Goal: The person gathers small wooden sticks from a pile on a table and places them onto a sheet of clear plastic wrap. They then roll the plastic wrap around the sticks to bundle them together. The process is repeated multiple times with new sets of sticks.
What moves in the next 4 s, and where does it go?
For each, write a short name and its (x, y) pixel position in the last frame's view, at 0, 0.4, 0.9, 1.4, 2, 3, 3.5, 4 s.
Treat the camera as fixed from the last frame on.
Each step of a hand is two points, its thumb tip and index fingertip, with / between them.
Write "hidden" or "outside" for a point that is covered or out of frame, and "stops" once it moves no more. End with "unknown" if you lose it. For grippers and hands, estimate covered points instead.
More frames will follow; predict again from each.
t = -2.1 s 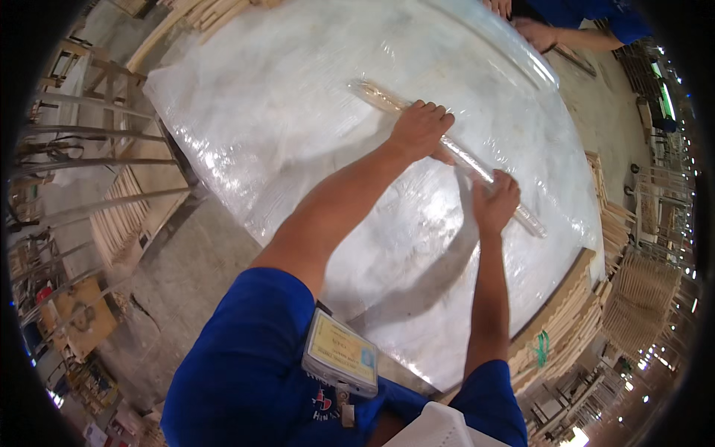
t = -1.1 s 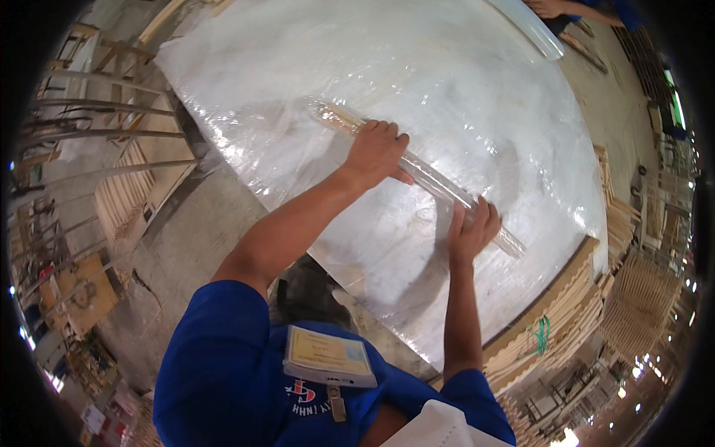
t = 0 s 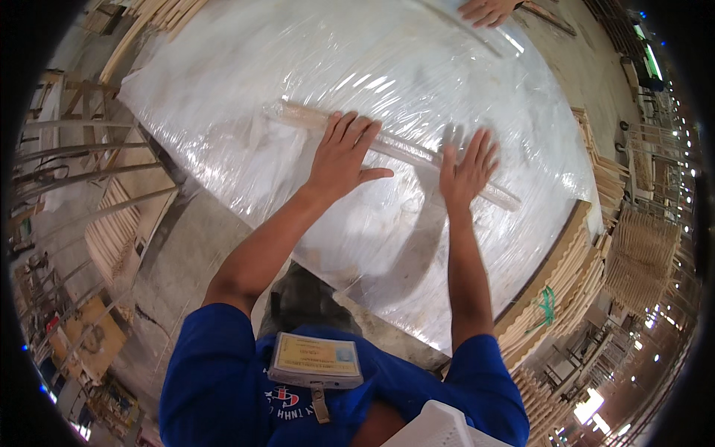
plastic-wrapped bundle of sticks: (402, 150) (399, 116) (392, 153) (408, 140) (370, 179) (352, 205) (253, 293) (190, 379)
sheet of clear plastic wrap: (425, 89) (426, 62) (416, 89) (427, 84) (408, 88) (402, 110) (347, 147) (354, 71)
left hand: (393, 174)/(378, 125) (394, 133)/(383, 92) (393, 176)/(378, 132) (400, 155)/(376, 122) (284, 125)/(293, 127) (246, 150)/(256, 157) (163, 350)/(169, 339) (138, 410)/(138, 400)
right hand: (444, 143)/(480, 127) (423, 132)/(450, 129) (435, 146)/(469, 130) (397, 163)/(434, 141) (388, 199)/(409, 177) (562, 106)/(563, 143) (615, 95)/(611, 123) (116, 167)/(125, 151)

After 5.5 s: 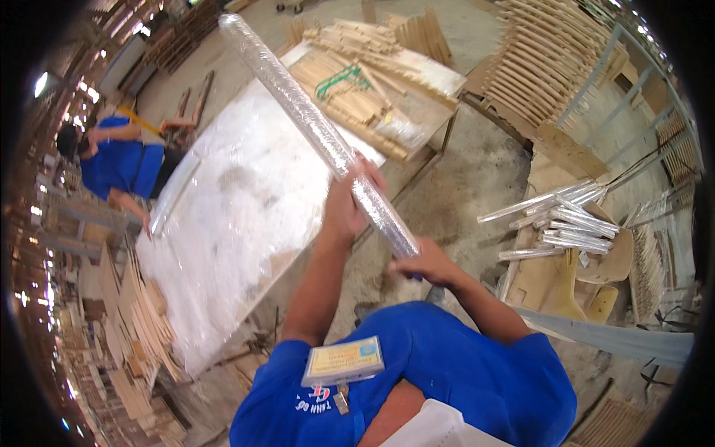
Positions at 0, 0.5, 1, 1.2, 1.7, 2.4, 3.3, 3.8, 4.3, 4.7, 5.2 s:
plastic-wrapped bundle of sticks: (330, 145) (453, 232) (544, 248) (548, 234) (557, 201) (561, 206) hidden hidden hidden hidden hidden
bundle of bare wooden sticks: hidden hidden hidden hidden hidden hidden (347, 79) (347, 79) (350, 76) (356, 66) (395, 91)
left hand: (351, 166)/(359, 162) (291, 35)/(301, 36) (405, 281)/(397, 290) (380, 295)/(375, 306) (369, 266)/(366, 276) (330, 265)/(328, 273) (333, 204)/(338, 215) (340, 175)/(343, 186) (355, 160)/(354, 169) (404, 145)/(401, 142) (396, 123)/(406, 137)
right hand: (393, 271)/(396, 263) (511, 324)/(509, 323) (529, 253)/(524, 257) (537, 228)/(532, 231) (552, 187)/(545, 189) (443, 278)/(447, 290) (389, 87)/(393, 81) (357, 110)/(368, 97) (356, 104)/(364, 105) (366, 88)/(371, 92) (446, 129)/(448, 140)

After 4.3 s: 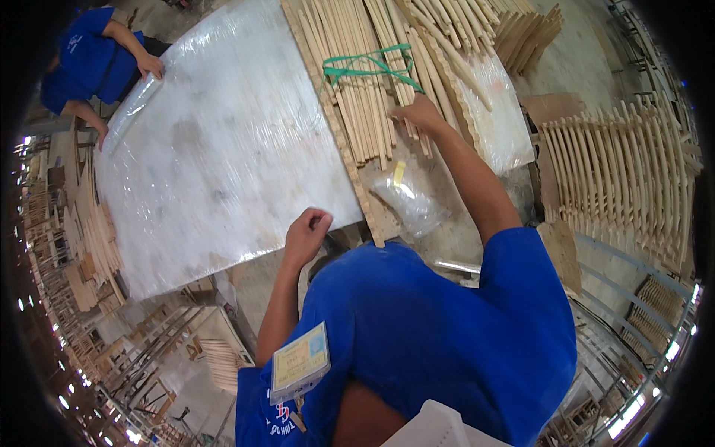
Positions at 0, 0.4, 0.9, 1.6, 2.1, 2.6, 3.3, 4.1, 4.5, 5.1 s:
bundle of bare wooden sticks: (400, 78) (415, 84) (422, 230) (170, 171) (224, 193) (232, 189) (213, 199) (220, 196) (235, 195) (240, 191)
small handful of wooden sticks: hidden hidden hidden hidden hidden hidden hidden hidden (374, 101) (397, 93)
left hand: (329, 218)/(326, 219) (400, 221)/(402, 207) (403, 217)/(406, 227) (221, 210)/(218, 192) (242, 182)/(250, 184) (242, 192)/(252, 193) (242, 198)/(249, 198) (248, 196)/(255, 194) (256, 198)/(261, 198) (263, 196)/(270, 194)
right hand: (385, 111)/(397, 114) (411, 108)/(414, 115) (440, 292)/(433, 293) (230, 213)/(234, 195) (246, 209)/(252, 213) (263, 203)/(268, 210) (251, 211)/(255, 217) (252, 213)/(264, 219) (350, 135)/(368, 129) (390, 117)/(391, 128)

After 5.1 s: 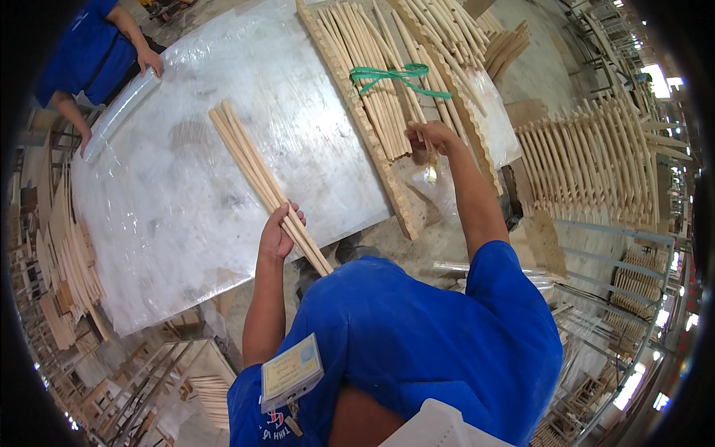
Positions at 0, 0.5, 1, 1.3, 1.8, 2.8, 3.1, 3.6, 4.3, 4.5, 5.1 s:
bundle of bare wooden sticks: (269, 190) (263, 192) (269, 200) (235, 163) (208, 134) (182, 198) (188, 251) (251, 251) (299, 265) (292, 260) (150, 268)
small handful of wooden sticks: (410, 101) (413, 185) (294, 201) (240, 158) hidden hidden hidden hidden hidden hidden hidden
left hand: (284, 201)/(290, 200) (283, 197)/(291, 198) (289, 212)/(307, 200) (261, 197)/(265, 191) (265, 206)/(252, 179) (250, 203)/(230, 176) (157, 242)/(163, 242) (271, 263)/(255, 230) (307, 296)/(306, 283) (306, 288)/(300, 279) (195, 309)/(168, 287)
right hand: (405, 121)/(405, 132) (418, 242)/(420, 258) (324, 266)/(334, 281) (274, 247)/(290, 247) (165, 233)/(160, 179) (161, 267)/(161, 206) (276, 250)/(268, 226) (303, 244)/(297, 233) (296, 251)/(290, 213) (282, 242)/(277, 223) (205, 247)/(203, 231)

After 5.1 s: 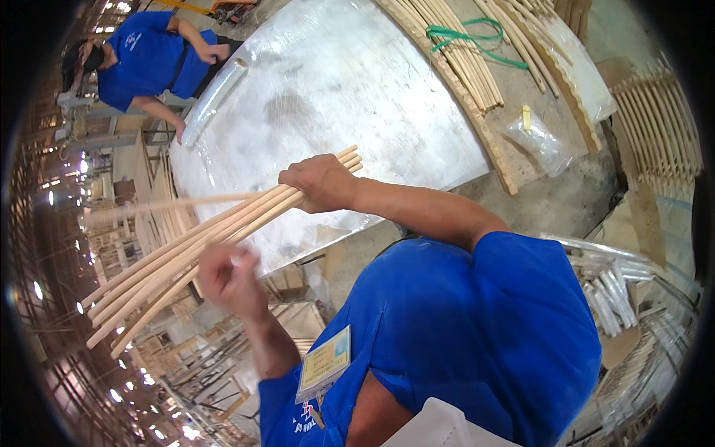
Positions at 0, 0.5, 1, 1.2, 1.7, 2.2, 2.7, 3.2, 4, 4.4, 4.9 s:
bundle of bare wooden sticks: (235, 223) (220, 222) (230, 205) (235, 199) (236, 225) (243, 244) (296, 206) (281, 233) (243, 196) (253, 199) (241, 208)
sheet of clear plastic wrap: (274, 140) (274, 140) (274, 140) (274, 140) (274, 140) (274, 140) (274, 140) (274, 140) (266, 154) (269, 153) (264, 158)
left hand: (266, 248)/(245, 233) (188, 250)/(171, 208) (258, 188)/(240, 179) (272, 186)/(258, 178) (260, 198)/(245, 197) (200, 245)/(204, 243) (249, 225)/(240, 231) (294, 237)/(292, 225) (243, 203)/(242, 193) (255, 205)/(255, 192) (251, 216)/(258, 211)
right hand: (289, 203)/(286, 188) (293, 198)/(288, 185) (280, 197)/(279, 184) (288, 198)/(289, 184) (304, 206)/(306, 193) (343, 223)/(341, 210) (361, 209)/(366, 197) (336, 221)/(342, 206) (297, 174)/(307, 174) (296, 173)/(300, 170) (285, 167)/(278, 160)

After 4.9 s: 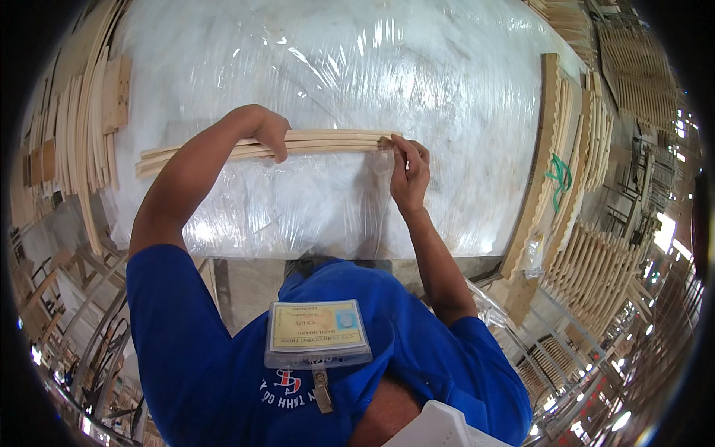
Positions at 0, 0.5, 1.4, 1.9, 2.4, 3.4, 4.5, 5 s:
bundle of bare wooden sticks: (266, 143) (262, 137) (249, 115) (267, 106) (268, 157) (283, 144) (275, 131) (275, 117)
sheet of clear plastic wrap: (313, 78) (309, 70) (292, 99) (289, 53) (286, 123) (319, 116) (291, 89) (283, 58)
left hand: (275, 163)/(277, 155) (281, 157)/(278, 152) (234, 154)/(236, 166) (290, 111)/(271, 94) (296, 165)/(268, 147) (290, 156)/(269, 132) (296, 141)/(275, 116) (297, 127)/(275, 103)
right hand: (396, 151)/(394, 136) (359, 142)/(370, 110) (362, 125)/(362, 104) (374, 126)/(372, 106) (366, 154)/(370, 134) (322, 157)/(345, 133) (328, 138)/(351, 112) (314, 116)/(332, 98)

